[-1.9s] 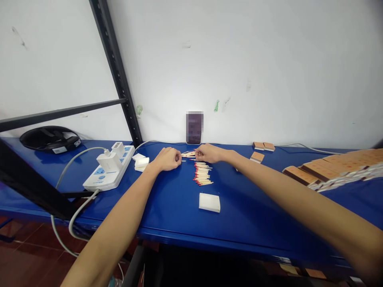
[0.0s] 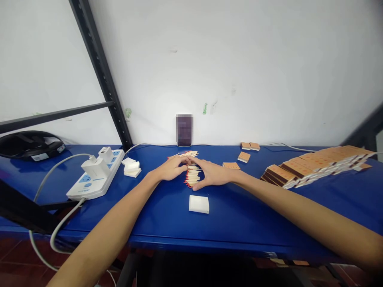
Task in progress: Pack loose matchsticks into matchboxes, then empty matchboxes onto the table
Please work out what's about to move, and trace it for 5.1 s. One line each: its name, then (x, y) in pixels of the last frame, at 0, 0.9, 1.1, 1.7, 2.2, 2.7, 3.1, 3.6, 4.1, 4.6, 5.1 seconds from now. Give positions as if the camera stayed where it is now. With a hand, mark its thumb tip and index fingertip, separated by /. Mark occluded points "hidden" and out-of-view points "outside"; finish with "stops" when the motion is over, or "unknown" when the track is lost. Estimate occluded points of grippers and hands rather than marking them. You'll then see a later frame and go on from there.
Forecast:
left hand: (188, 167)/(193, 168) (192, 186)/(196, 172) (192, 184)/(196, 173) (190, 178)/(191, 170) (193, 185)/(190, 172) (191, 181)/(190, 179) (191, 182)/(189, 181) (191, 181)/(187, 180) (192, 182)/(190, 178) stops
right hand: (194, 189)/(185, 157) (195, 186)/(190, 167) (196, 183)/(191, 169) (196, 181)/(192, 165) (197, 180)/(192, 172) (197, 180)/(192, 176) (197, 179)/(191, 176) (199, 180)/(193, 177) (198, 180)/(193, 179) stops

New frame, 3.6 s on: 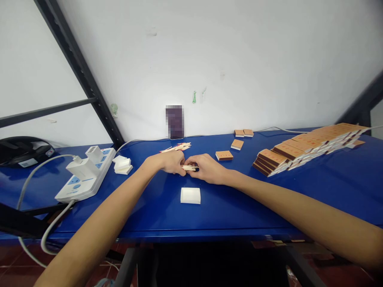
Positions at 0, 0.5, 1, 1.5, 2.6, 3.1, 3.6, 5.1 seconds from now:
bunch of red-tipped matchsticks: (189, 167) (190, 168) (190, 169) (190, 168) (189, 166) (190, 185) (191, 175) (191, 184)
white matchbox tray: (190, 195) (190, 195) (190, 195) (190, 195) (190, 195) (190, 195) (190, 195) (195, 188)
left hand: (182, 174)/(179, 173) (183, 175)/(180, 171) (184, 176)/(181, 172) (184, 177)/(182, 173) (182, 177)/(178, 170) (183, 196)/(176, 188) (187, 185)/(187, 175) (189, 185)/(194, 179)
right hand: (190, 172)/(184, 170) (189, 172)/(185, 172) (187, 173)/(184, 172) (189, 173)/(185, 173) (191, 173)/(188, 173) (189, 193)/(187, 192) (191, 183)/(190, 177) (199, 183)/(195, 184)

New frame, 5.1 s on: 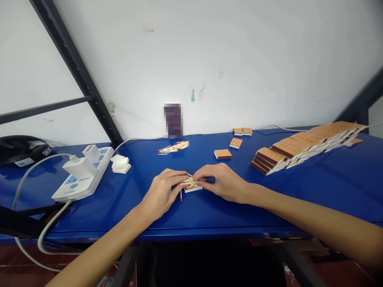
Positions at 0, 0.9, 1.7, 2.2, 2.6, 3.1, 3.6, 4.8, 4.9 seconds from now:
bunch of red-tipped matchsticks: (190, 183) (192, 177) (190, 177) (190, 176) (195, 177) (208, 178) stops
white matchbox tray: (193, 187) (194, 182) (193, 182) (193, 180) (197, 180) (207, 182) stops
left hand: (187, 184)/(193, 178) (190, 178)/(194, 174) (185, 184)/(188, 173) (183, 182)/(189, 172) (191, 181)/(193, 177) (190, 185)/(191, 179) (200, 206)/(193, 202) (205, 177)/(195, 177) (201, 179)/(192, 178)
right hand: (198, 182)/(193, 183) (198, 177)/(193, 177) (196, 183)/(187, 180) (198, 178)/(192, 178) (201, 186)/(190, 174) (211, 182)/(203, 175) (210, 182)/(205, 176) (218, 172)/(216, 173) (221, 171)/(218, 170)

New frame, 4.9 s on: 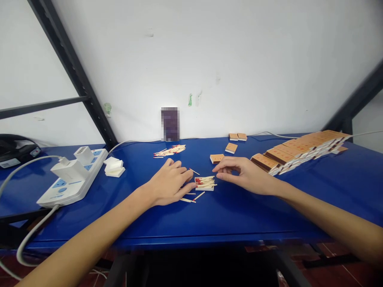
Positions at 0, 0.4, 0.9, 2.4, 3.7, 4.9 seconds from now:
bunch of red-tipped matchsticks: (205, 182) (205, 182) (203, 182) (203, 185) (200, 182) (188, 177)
white matchbox tray: (205, 186) (205, 186) (203, 187) (204, 190) (202, 186) (188, 181)
left hand: (197, 185)/(187, 183) (197, 185)/(192, 188) (199, 185)/(200, 180) (200, 185)/(200, 186) (203, 190)/(198, 184) (189, 185)/(178, 181)
right hand: (216, 177)/(213, 175) (212, 182)/(211, 185) (210, 186)/(204, 183) (207, 183)/(207, 184) (201, 182)/(204, 184) (213, 178)/(216, 182)

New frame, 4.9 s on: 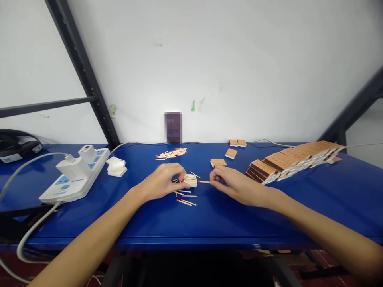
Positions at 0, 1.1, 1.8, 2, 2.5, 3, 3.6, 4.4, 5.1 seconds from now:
bunch of red-tipped matchsticks: (189, 179) (195, 183) (200, 189) (196, 187) (186, 179) (168, 166) (171, 172) (173, 174) (175, 175)
white matchbox tray: (190, 183) (195, 186) (202, 192) (198, 191) (187, 182) (168, 169) (170, 174) (176, 179) (176, 179)
red-tipped matchstick: (196, 175) (196, 175) (195, 175) (196, 174) (187, 175) hidden hidden hidden hidden
left hand: (190, 187)/(180, 183) (196, 190)/(193, 182) (200, 198)/(198, 195) (196, 196)/(194, 189) (188, 187)/(185, 176) (169, 169)/(167, 166) (173, 176)/(171, 171) (189, 183)/(190, 180) (164, 151)/(168, 141)
right hand: (214, 182)/(216, 185) (204, 180)/(204, 182) (199, 175)/(200, 178) (202, 174)/(203, 178) (192, 178)/(194, 181) (178, 182)/(175, 181) (187, 183)/(188, 186) (189, 161)/(189, 163) (180, 175)/(180, 176)

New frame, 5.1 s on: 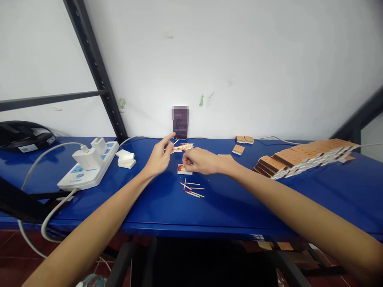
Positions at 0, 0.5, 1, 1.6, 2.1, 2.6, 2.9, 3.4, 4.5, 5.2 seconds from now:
bunch of red-tipped matchsticks: (184, 168) (184, 168) (183, 169) (182, 169) (186, 168) (186, 167) (186, 171) (190, 174) (192, 177) (193, 176)
white matchbox tray: (185, 171) (185, 171) (185, 171) (182, 172) (186, 170) (186, 170) (187, 173) (190, 177) (193, 180) (194, 180)
small bunch of red-tipped matchsticks: (194, 191) (194, 191) (194, 191) (194, 191) (194, 191) (196, 189) (198, 190) (202, 186) (191, 174) hidden
left hand: (173, 144)/(177, 135) (176, 143)/(174, 138) (185, 151)/(183, 151) (184, 167)/(184, 168) (186, 169)/(184, 169) (188, 171)/(187, 163) (186, 181)/(188, 169) (190, 184)/(191, 174) (193, 186)/(192, 178) (194, 186)/(191, 176)
right hand: (187, 168)/(188, 169) (190, 179)/(190, 180) (184, 181)/(186, 184) (191, 181)/(193, 185) (200, 183)/(202, 184) (197, 197)/(199, 187) (201, 194)/(204, 192) (211, 188)/(209, 189) (198, 178)/(198, 178) (197, 178)/(196, 180)

